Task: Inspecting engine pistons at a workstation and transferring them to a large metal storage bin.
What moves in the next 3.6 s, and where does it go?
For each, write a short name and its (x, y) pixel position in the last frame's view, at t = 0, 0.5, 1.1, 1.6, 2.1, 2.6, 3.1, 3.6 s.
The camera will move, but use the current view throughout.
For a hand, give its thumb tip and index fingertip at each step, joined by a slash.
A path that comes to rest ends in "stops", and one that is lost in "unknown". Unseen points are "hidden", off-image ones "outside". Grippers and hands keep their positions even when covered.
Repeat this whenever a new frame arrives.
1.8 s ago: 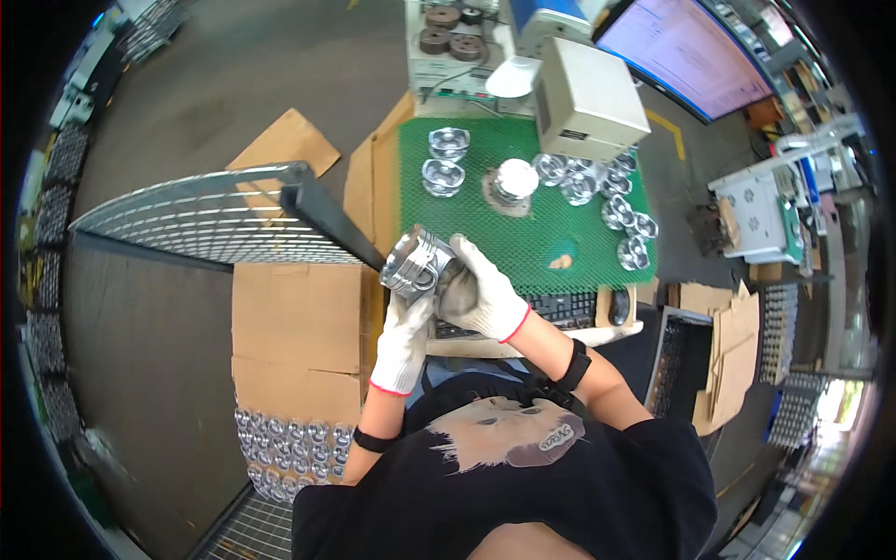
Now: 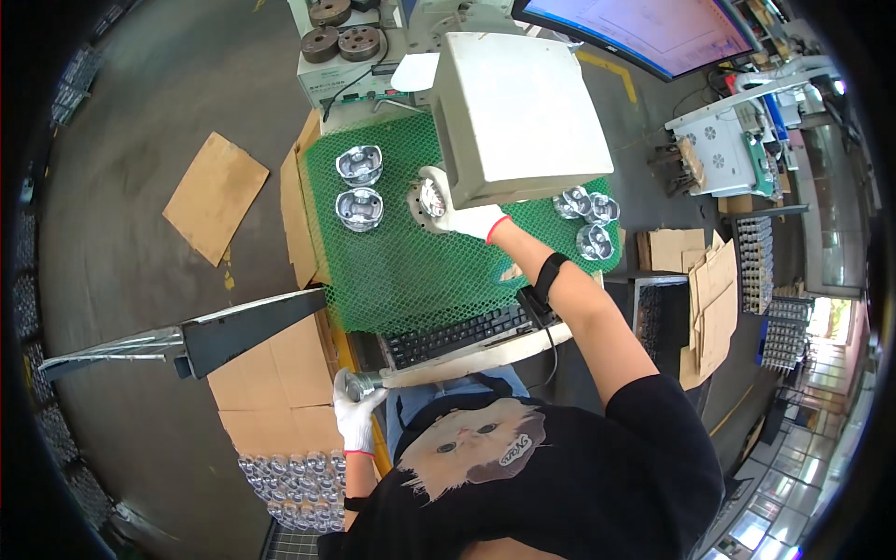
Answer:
silver engine piston: (360, 385) (359, 407) (358, 372) (378, 371) (399, 353) (361, 259) stops
silver engine piston: (594, 242) (594, 242) (594, 242) (594, 242) (594, 242) (594, 242) (588, 245) (426, 335)
left hand: (386, 392)/(351, 367) (381, 411)/(344, 386) (376, 374)/(320, 331) (399, 371)/(340, 319) (360, 351)/(391, 345) (364, 357)/(368, 345) (395, 313)/(397, 304) (389, 361)/(386, 338)
right hand: (455, 172)/(434, 179) (418, 202)/(422, 186) (469, 334)/(474, 307) (452, 350)/(454, 317) (410, 336)/(396, 313) (376, 265)/(378, 247) (577, 249)/(577, 243) (446, 304)/(423, 308)

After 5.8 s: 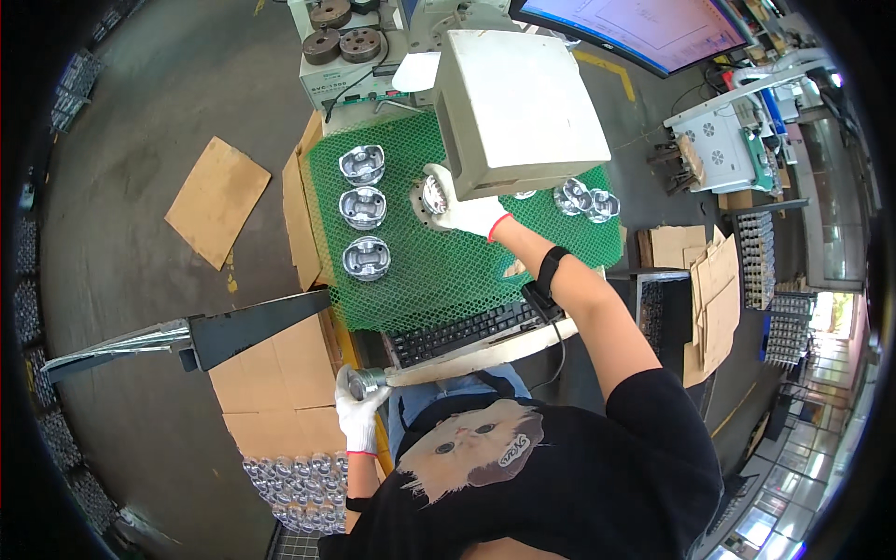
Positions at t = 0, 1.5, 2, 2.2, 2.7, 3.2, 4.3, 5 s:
silver engine piston: (364, 382) (429, 392) (419, 269) stops
silver engine piston: (434, 195) (450, 196) (450, 196) (450, 196) (450, 196) (450, 196) hidden (375, 346)
silver engine piston: (525, 179) (525, 179) (525, 179) (525, 179) (543, 220) (434, 326) (542, 319) (431, 197)
left hand: (385, 391)/(350, 369) (423, 367)/(432, 351) (378, 346)/(386, 341) (373, 357)/(380, 354) (374, 341)/(372, 332) (424, 361)/(404, 329) (450, 230)/(422, 194) (397, 353)/(355, 322)
right hand: (460, 171)/(447, 173) (441, 379)/(429, 349) (424, 265)/(427, 253) (461, 247)/(463, 230) (537, 232)/(534, 225) (465, 297)/(440, 303) (559, 299)/(535, 302) (458, 180)/(438, 178)

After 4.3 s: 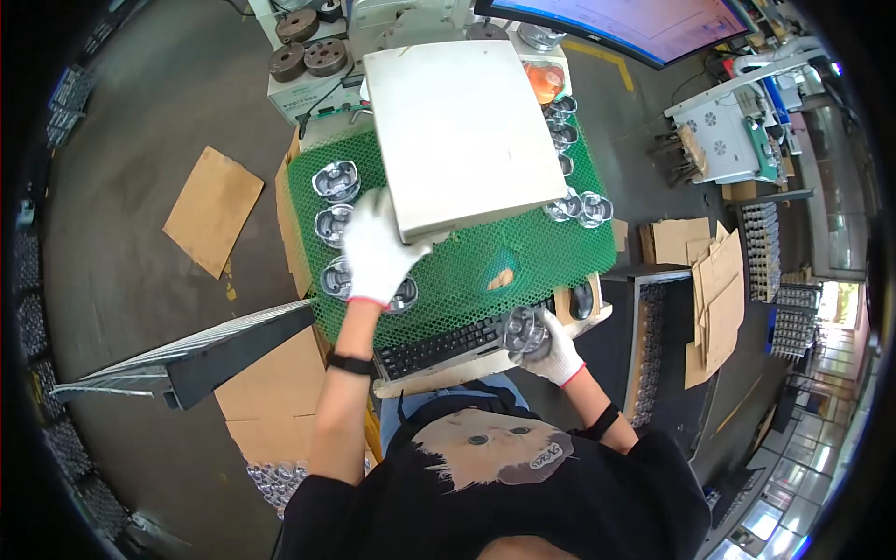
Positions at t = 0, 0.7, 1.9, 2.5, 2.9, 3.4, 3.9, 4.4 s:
silver engine piston: (336, 277) (336, 277) (336, 277) (336, 277) (336, 277) (341, 281) (434, 329) (427, 372)
silver engine piston: (400, 294) (400, 294) (400, 294) (400, 294) (383, 295) (385, 288) (480, 321) (459, 343)
silver engine piston: hidden (353, 369) (351, 392) (413, 360) (368, 316) (363, 327) (455, 367) (457, 376)
silver engine piston: (522, 332) (402, 209) (412, 212) stops
silver engine piston: (336, 181) (336, 181) (336, 181) (336, 181) (336, 181) (336, 181) (337, 187) (340, 412)
silver engine piston: (335, 225) (335, 225) (335, 225) (335, 225) (335, 225) (335, 225) (347, 231) (380, 415)
left hand: (421, 245)/(389, 209) (378, 373)/(335, 344) (377, 393)/(316, 362) (379, 365)/(416, 360) (354, 324)/(372, 316) (345, 282)/(335, 259) (347, 206)/(348, 196) (375, 408)/(367, 404)
right hand: (541, 308)/(516, 312) (429, 187)/(408, 188) (436, 331)/(432, 300) (420, 352)/(417, 340) (378, 319)/(377, 283) (361, 308)/(359, 284) (458, 358)/(453, 331) (459, 375)/(446, 357)

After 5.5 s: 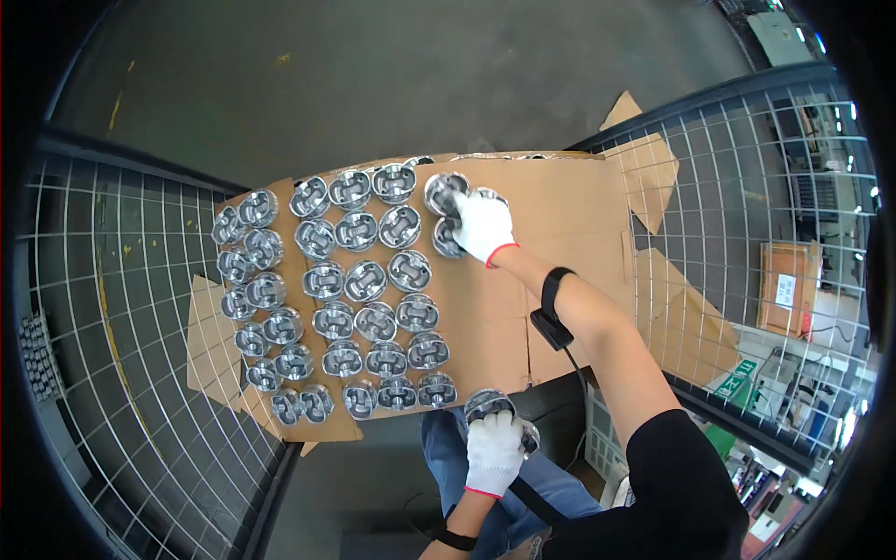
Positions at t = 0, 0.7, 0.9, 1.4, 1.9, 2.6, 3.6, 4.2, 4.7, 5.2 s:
silver engine piston: (486, 204) (446, 224) (446, 224) (446, 224) (446, 224) (446, 224) hidden hidden hidden hidden
silver engine piston: (451, 237) (458, 262) (441, 269) (455, 261) (455, 261) (455, 261) hidden hidden hidden hidden
silver engine piston: (489, 410) (478, 353) (475, 337) (467, 296) (467, 296) (467, 296) hidden hidden hidden hidden
silver engine piston: (521, 437) (498, 376) (492, 359) (476, 318) (476, 318) (476, 318) hidden hidden hidden hidden
left hand: (518, 442)/(517, 429) (483, 328)/(478, 320) (472, 322)/(465, 307) (434, 525)/(416, 510) outside outside outside outside outside outside
right hand: (462, 223)/(461, 206) (447, 285)/(442, 240) (450, 301)/(444, 257) (524, 437)/(525, 418) (480, 363)/(475, 347) (469, 344)/(465, 324) (279, 482)/(274, 472) (239, 438)/(242, 433) (206, 545)/(208, 542) (199, 521)/(198, 519)

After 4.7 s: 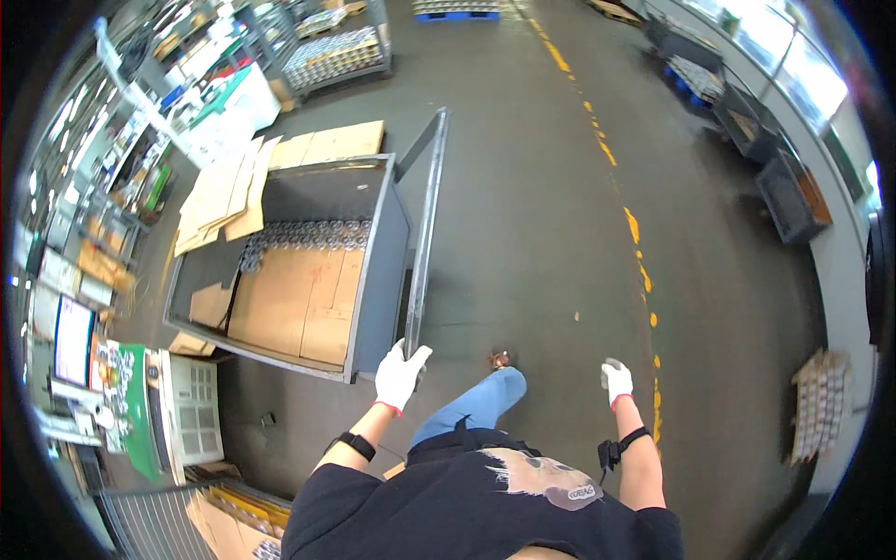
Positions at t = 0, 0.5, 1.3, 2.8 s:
left hand: (428, 350)/(419, 350) (416, 370)/(400, 365) (420, 167)/(411, 181) (417, 109)/(404, 125)
right hand: (600, 371)/(602, 363) (612, 371)/(614, 370) (526, 142)/(524, 143) (338, 167)/(330, 182)

